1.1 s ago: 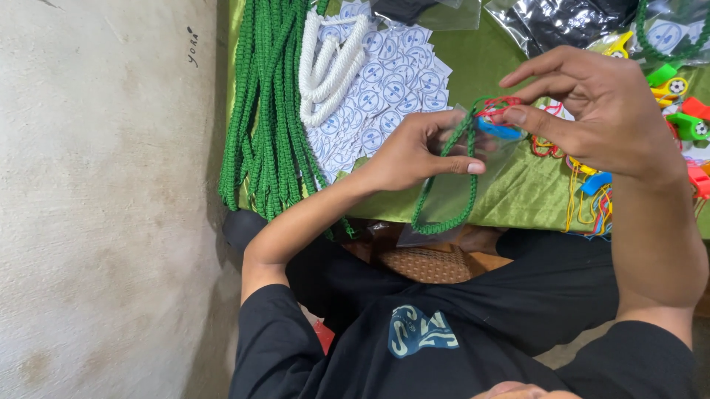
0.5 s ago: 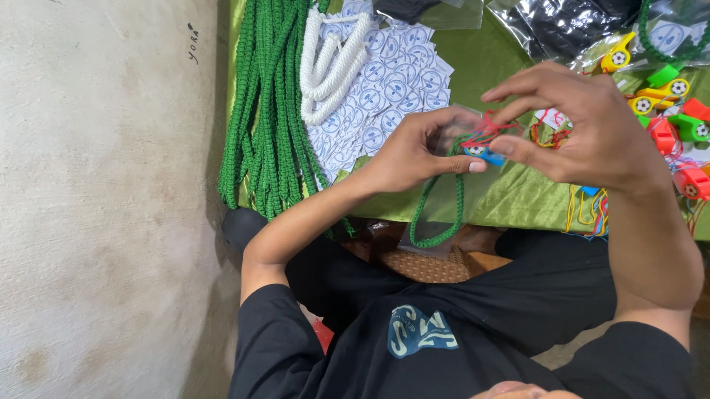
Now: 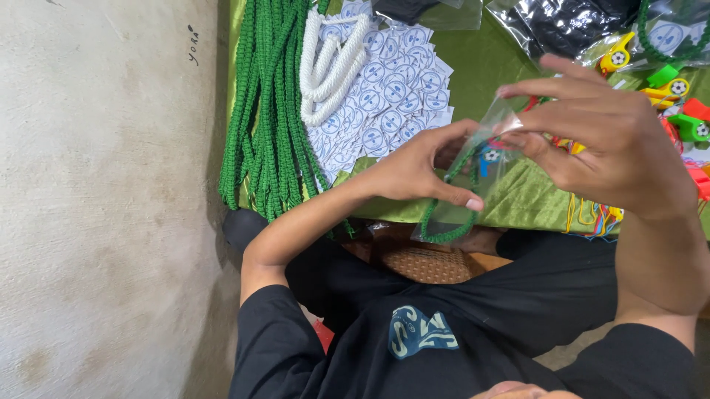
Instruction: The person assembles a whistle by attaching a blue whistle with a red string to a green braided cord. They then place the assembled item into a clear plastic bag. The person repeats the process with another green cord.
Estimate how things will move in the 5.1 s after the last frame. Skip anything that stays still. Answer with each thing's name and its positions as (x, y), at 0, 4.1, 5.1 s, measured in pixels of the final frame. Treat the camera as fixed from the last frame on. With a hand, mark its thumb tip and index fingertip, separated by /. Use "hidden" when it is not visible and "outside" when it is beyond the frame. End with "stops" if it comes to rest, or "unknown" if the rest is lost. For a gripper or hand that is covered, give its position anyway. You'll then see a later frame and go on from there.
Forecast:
green braided cord with blue whistle: (466, 177) (459, 83) (456, 88)
clear plastic bag: (468, 172) (478, 70) (468, 75)
left hand: (475, 207)/(495, 146) (452, 145)/(463, 123) (451, 148)/(463, 124)
right hand: (518, 139)/(513, 137) outside outside

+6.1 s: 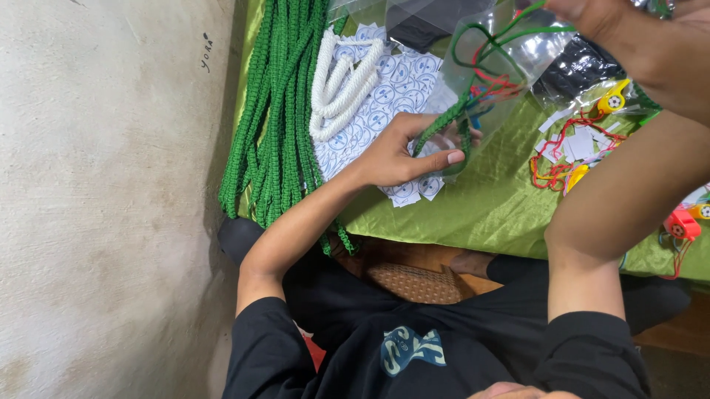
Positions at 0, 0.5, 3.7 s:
green braided cord with blue whistle: (464, 107) (464, 111) (428, 95)
clear plastic bag: (475, 94) (471, 97) (432, 78)
left hand: (460, 161)/(473, 141) (460, 161)/(467, 148) (448, 135)/(456, 108)
right hand: (595, 38)/(555, 1) (484, 130)/(501, 79) (489, 5)/(516, 20)

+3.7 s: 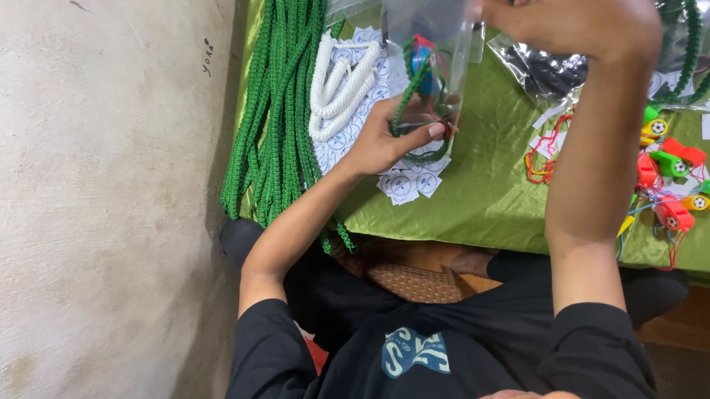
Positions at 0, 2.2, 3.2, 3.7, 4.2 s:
green braided cord with blue whistle: (423, 94) (439, 107) (430, 117) (436, 90) (425, 91)
clear plastic bag: (426, 78) (449, 81) (440, 91) (445, 75) (428, 76)
white paper label with blue logo: hidden (490, 13) (454, 89) (429, 136) (423, 144)
left hand: (442, 133)/(450, 107) (436, 133)/(457, 111) (439, 140)/(456, 128) (442, 150)/(452, 104) (436, 124)/(441, 83)
right hand: (480, 6)/(506, 20) outside/(542, 9) (456, 67)/(432, 4) (448, 33)/(485, 29) (451, 77)/(485, 25)

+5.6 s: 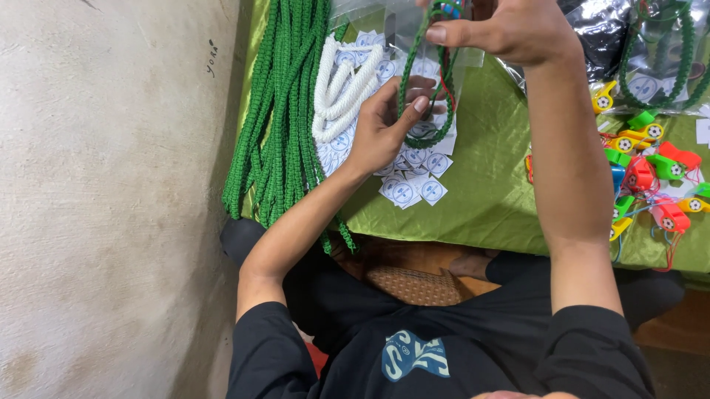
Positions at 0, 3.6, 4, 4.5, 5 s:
green braided cord with blue whistle: (429, 72) (650, 51) stops
clear plastic bag: (430, 64) (652, 51) stops
green braided cord: hidden hidden hidden (300, 123) (417, 114)
left hand: (425, 104)/(431, 87) (304, 70)/(297, 59) (317, 54)/(308, 61) (311, 40)/(309, 46) (425, 132)/(427, 114)
right hand: (436, 39)/(437, 14) (491, 18)/(508, 17) (471, 37)/(487, 33) (438, 43)/(439, 15) (458, 0)/(436, 17)

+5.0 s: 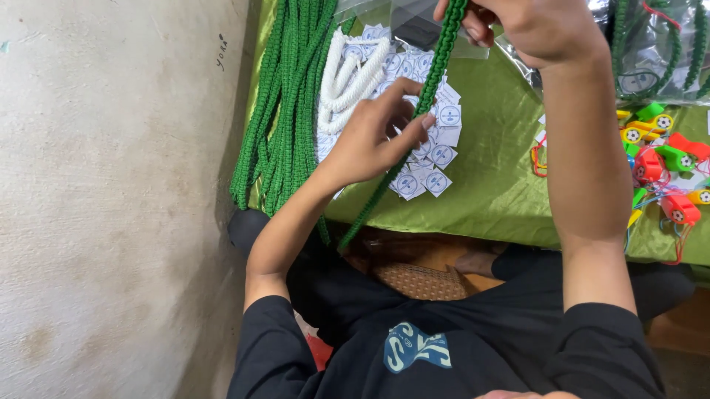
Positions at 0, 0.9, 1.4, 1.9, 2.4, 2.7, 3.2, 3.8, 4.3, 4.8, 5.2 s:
green braided cord: (423, 109) (390, 149) (397, 155) (411, 172) (416, 169) (425, 166) (431, 156) (440, 151) (454, 151) (459, 151) (465, 148)
left hand: (430, 126)/(432, 108) (438, 116)/(441, 138) (450, 135)/(454, 143) (467, 156)/(456, 174) (473, 154)/(442, 179) (461, 151)/(486, 151) (466, 148)/(459, 175) (465, 146)/(464, 167) (464, 153)/(478, 166) (467, 155)/(464, 174) (464, 154)/(471, 169)
right hand: outside/(442, 14) (469, 102)/(459, 93) (496, 136)/(488, 124) (482, 158)/(478, 152) (487, 149)/(481, 150) (504, 139)/(498, 140) (518, 131)/(514, 134) (540, 120)/(528, 116) (522, 122)/(504, 120) (516, 127)/(491, 129) (534, 117)/(507, 121)

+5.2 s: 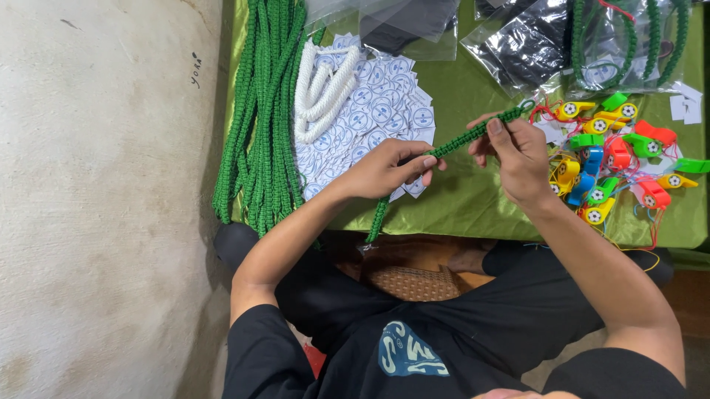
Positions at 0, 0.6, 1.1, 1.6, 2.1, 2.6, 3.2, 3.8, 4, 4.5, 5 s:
green braided cord: (435, 153) (438, 152) (445, 149) (453, 148) (466, 139) (462, 143) (468, 142) (468, 147) (469, 146) (463, 152) (459, 155)
left hand: (432, 158)/(440, 172) (428, 160)/(443, 168) (430, 162)/(433, 169) (429, 166)/(438, 168) (432, 174)/(440, 168) (431, 167)/(435, 173) (435, 183)/(437, 190) (433, 193)/(430, 201) stops
right hand: (496, 119)/(473, 125) (491, 121)/(466, 125) (481, 130)/(457, 133) (490, 125)/(465, 126) (489, 122)/(466, 127) (463, 145)/(451, 141) (483, 127)/(462, 132) (484, 128)/(461, 139) (483, 128)/(461, 139) (469, 142)/(453, 147) (469, 137)/(452, 148)

